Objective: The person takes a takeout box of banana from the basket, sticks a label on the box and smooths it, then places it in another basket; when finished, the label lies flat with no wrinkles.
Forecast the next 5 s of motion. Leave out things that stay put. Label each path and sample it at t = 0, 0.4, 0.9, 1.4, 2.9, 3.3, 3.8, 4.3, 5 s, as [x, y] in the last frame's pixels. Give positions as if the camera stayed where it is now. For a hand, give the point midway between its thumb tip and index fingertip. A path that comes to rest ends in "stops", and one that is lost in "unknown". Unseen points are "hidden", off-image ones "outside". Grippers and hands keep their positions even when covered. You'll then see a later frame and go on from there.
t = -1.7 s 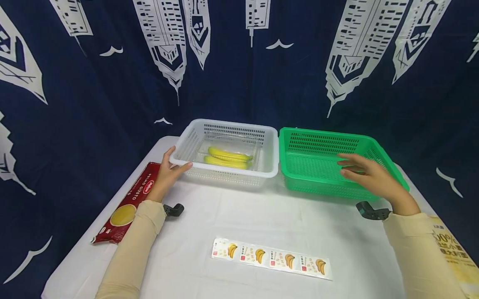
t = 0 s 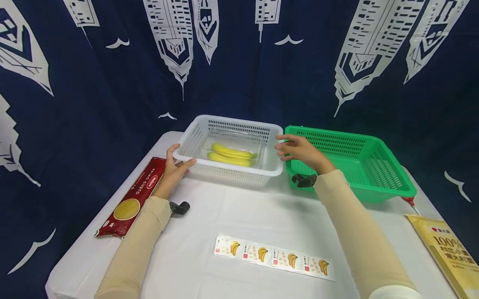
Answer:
clear plastic box of bananas: [234, 149] [234, 149] [234, 149] [233, 149] [238, 135] [245, 132] [252, 133] [257, 141] [267, 165]
right hand: [281, 143] [272, 140] [261, 141] [257, 147] [266, 134] [274, 131] [284, 133] [293, 140] [306, 164]

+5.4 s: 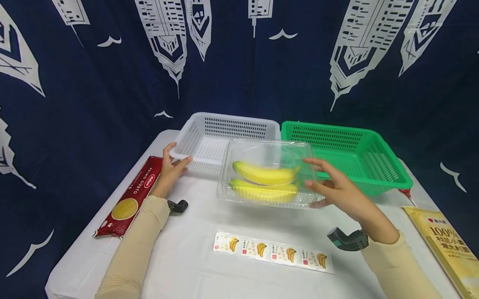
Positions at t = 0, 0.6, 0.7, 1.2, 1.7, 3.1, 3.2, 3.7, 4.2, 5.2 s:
clear plastic box of bananas: [268, 174] [275, 194] [278, 198] [282, 208] stops
left hand: [188, 150] [188, 151] [188, 151] [187, 150] [188, 151] [207, 167] [211, 173] [223, 215] [222, 239] [219, 245]
right hand: [309, 171] [319, 194] [321, 198] [324, 209] [321, 209] [308, 210] [303, 213] [276, 237] [254, 256] [234, 252]

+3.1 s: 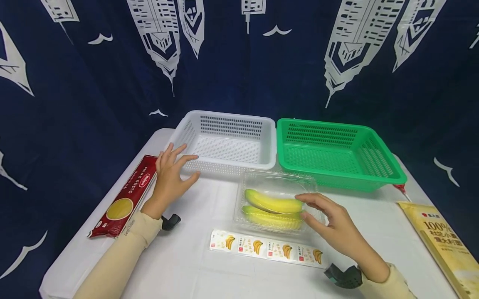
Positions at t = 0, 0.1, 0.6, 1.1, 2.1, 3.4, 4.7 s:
left hand: [202, 165] [206, 172] [219, 213] [218, 238] [215, 243] [227, 245] [214, 242]
right hand: [304, 206] [298, 210] [271, 234] [250, 253] [230, 249] [230, 251] [243, 249]

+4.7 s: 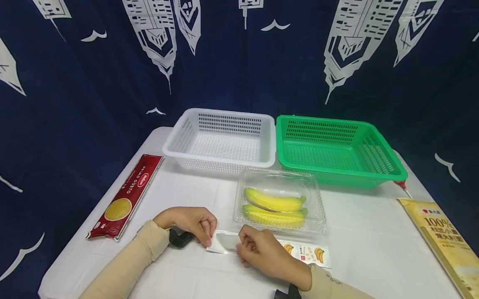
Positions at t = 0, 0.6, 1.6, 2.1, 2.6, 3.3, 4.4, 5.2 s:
banana label sticker: [229, 242] [230, 240] [229, 236] [236, 229] [251, 218] [268, 199] [282, 191] [281, 191]
left hand: [214, 242] [223, 218] [247, 185] [253, 185] stops
right hand: [243, 248] [244, 245] [250, 237] [251, 233] [257, 220] [276, 200] [291, 189] [291, 191]

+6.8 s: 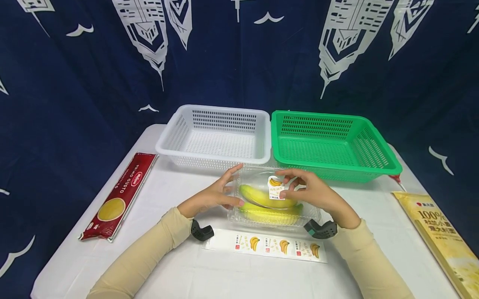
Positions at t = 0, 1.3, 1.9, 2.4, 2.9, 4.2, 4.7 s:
clear plastic box of bananas: [274, 198] [274, 198] [274, 198] [274, 198] [274, 198] [278, 190] [283, 160]
banana label sticker: [277, 188] [276, 188] [276, 188] [276, 188] [276, 188] [281, 178] [284, 147]
left hand: [248, 182] [247, 182] [250, 185] [251, 186] [250, 185] [247, 172] [248, 144]
right hand: [283, 185] [354, 153] [422, 152] [414, 161] [395, 162] stops

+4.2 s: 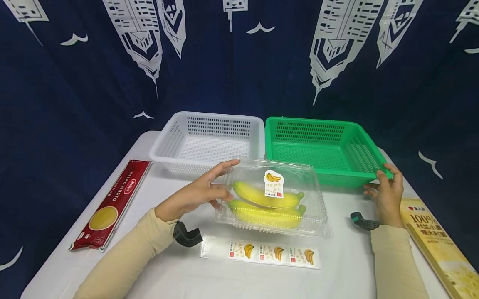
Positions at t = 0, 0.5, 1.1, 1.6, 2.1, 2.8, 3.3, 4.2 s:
clear plastic box of bananas: [272, 196] [276, 166] [289, 142] [301, 133] [311, 135] [318, 147] stops
banana label sticker: [274, 184] [277, 153] [289, 128] [302, 120] [313, 123] [319, 136] [317, 139] [314, 139]
left hand: [240, 178] [242, 150] [256, 126] [271, 120] [285, 123] [298, 133] [298, 134] [303, 137]

